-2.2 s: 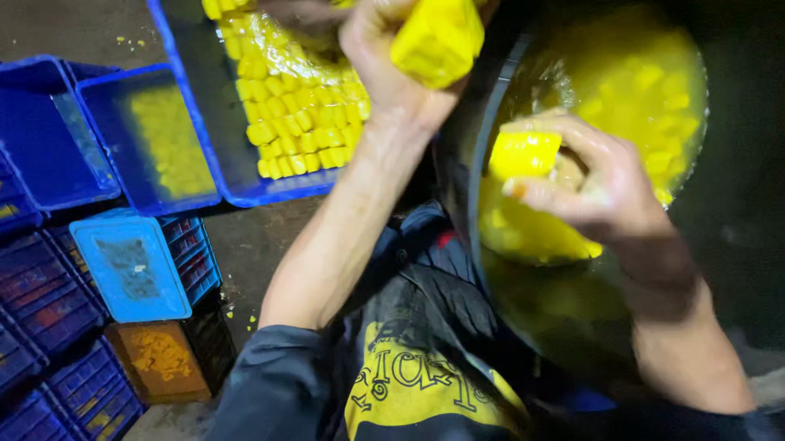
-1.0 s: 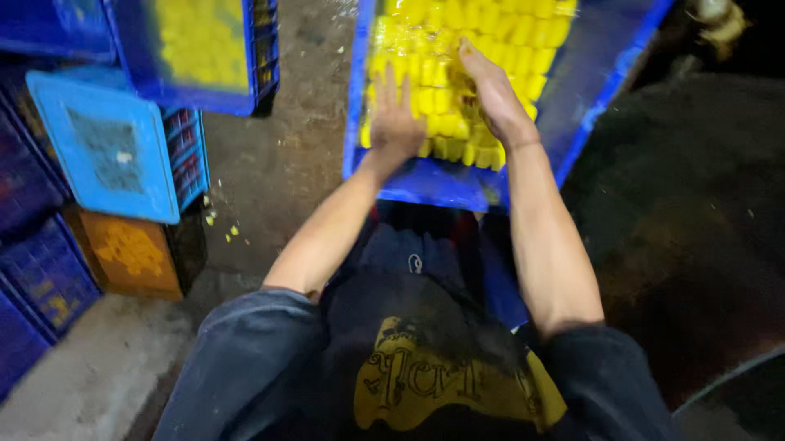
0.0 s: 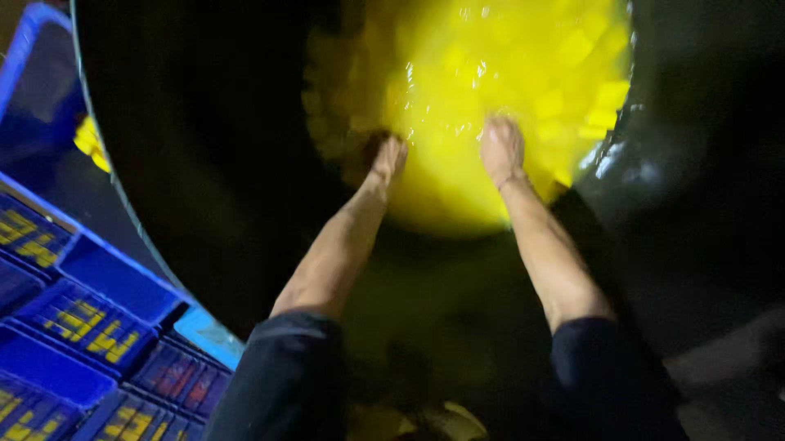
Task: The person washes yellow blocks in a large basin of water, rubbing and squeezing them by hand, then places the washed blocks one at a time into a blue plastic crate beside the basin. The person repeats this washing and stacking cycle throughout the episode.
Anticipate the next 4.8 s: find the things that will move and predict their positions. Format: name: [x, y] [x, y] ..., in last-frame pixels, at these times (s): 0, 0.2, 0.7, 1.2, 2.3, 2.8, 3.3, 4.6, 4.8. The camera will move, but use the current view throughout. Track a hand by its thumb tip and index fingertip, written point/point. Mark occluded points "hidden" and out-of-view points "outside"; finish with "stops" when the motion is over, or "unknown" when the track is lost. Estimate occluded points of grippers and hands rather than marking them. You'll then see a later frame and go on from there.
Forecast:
stack of yellow blocks: hidden hidden [457, 85] [456, 69] outside [201, 231] [203, 156] hidden hidden
left hand: [399, 170]/[399, 157] [406, 157]/[402, 138] [470, 83]/[464, 66] [440, 48]/[457, 33] outside [186, 167]/[196, 145] [229, 168]/[228, 158] unknown
right hand: [488, 124]/[488, 112] [483, 124]/[483, 111] outside [462, 81]/[469, 61] [377, 51]/[358, 19] [196, 292]/[109, 238] [186, 143]/[197, 138] [526, 118]/[538, 73] [483, 125]/[473, 101]

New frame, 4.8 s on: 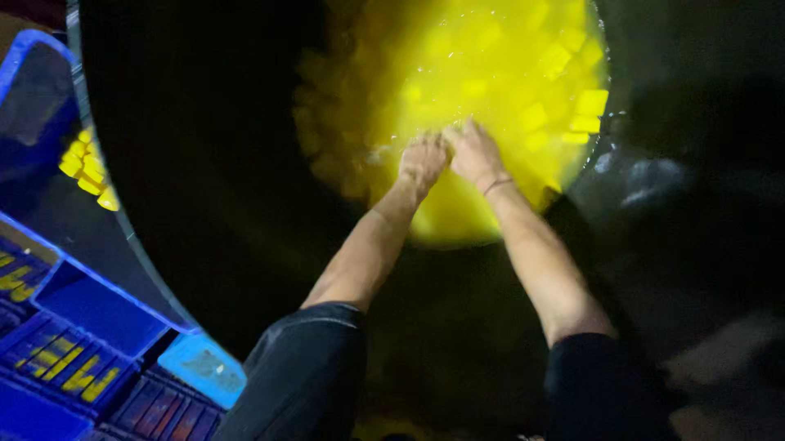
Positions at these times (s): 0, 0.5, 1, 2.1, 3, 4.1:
stack of yellow blocks: hidden hidden [406, 94] hidden [157, 192] hidden
left hand: [443, 151]/[448, 127] [403, 139]/[410, 128] [402, 85]/[408, 72] unknown
right hand: [457, 148]/[446, 127] [431, 66]/[441, 53] [436, 96]/[438, 84] [364, 166]/[350, 137] [152, 207]/[158, 186] [505, 146]/[508, 127]

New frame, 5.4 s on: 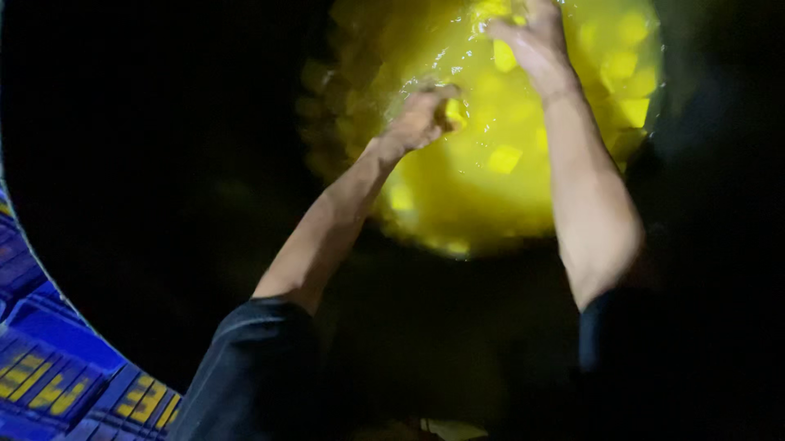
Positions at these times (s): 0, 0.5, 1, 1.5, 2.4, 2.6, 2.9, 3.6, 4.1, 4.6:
stack of yellow blocks: [454, 113] [475, 98] [517, 16] [372, 69] [225, 123] [265, 145] [215, 209] hidden hidden hidden
left hand: [456, 108]/[465, 87] [459, 64]/[474, 52] outside unknown

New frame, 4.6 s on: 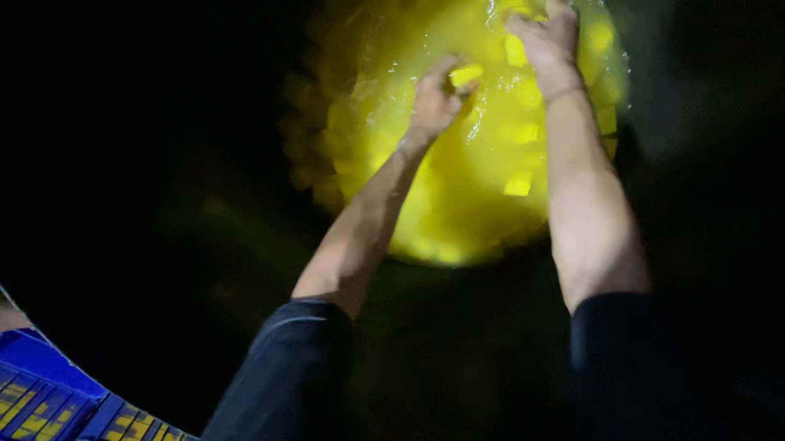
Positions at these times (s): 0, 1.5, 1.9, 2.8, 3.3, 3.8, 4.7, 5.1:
stack of yellow blocks: [465, 76] [127, 191] [214, 279] [233, 176] hidden hidden hidden hidden
left hand: [474, 76]/[474, 50] outside/[8, 174] [173, 243]/[190, 206] [246, 199]/[226, 183] unknown
right hand: [498, 8]/outside [319, 296]/[293, 260] [180, 362]/[98, 325] [151, 191]/[157, 161] outside/[240, 395] [510, 163]/[526, 145] unknown

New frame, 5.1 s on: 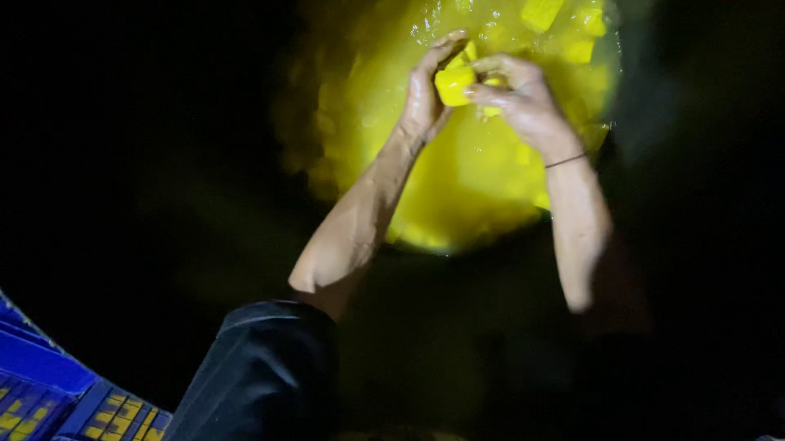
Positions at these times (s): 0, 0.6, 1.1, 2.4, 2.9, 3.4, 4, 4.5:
stack of yellow blocks: [456, 81] [401, 102] outside [218, 237] hidden hidden hidden hidden
left hand: [448, 47]/[461, 27] [384, 82]/[400, 61] outside [140, 249]/[167, 205] [228, 199]/[242, 203] unknown
right hand: [473, 88]/[474, 69] outside [342, 30]/outside [214, 242]/[224, 209] [201, 303]/[194, 266] [531, 174]/[537, 142] [508, 157]/[505, 140] [417, 96]/[416, 73]

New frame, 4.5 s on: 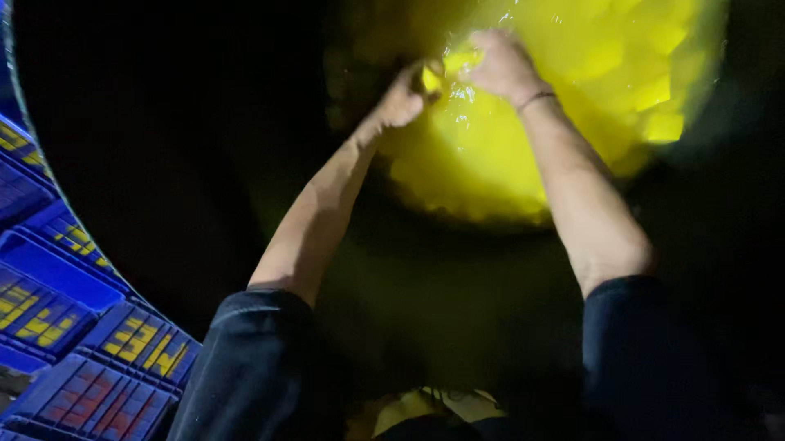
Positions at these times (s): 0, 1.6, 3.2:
stack of yellow blocks: [432, 80] [188, 162] hidden
left hand: [424, 65]/[437, 50] [138, 156]/[163, 129] [484, 129]/[486, 125]
right hand: [453, 71]/[456, 47] [195, 342]/[190, 290] [493, 181]/[498, 154]

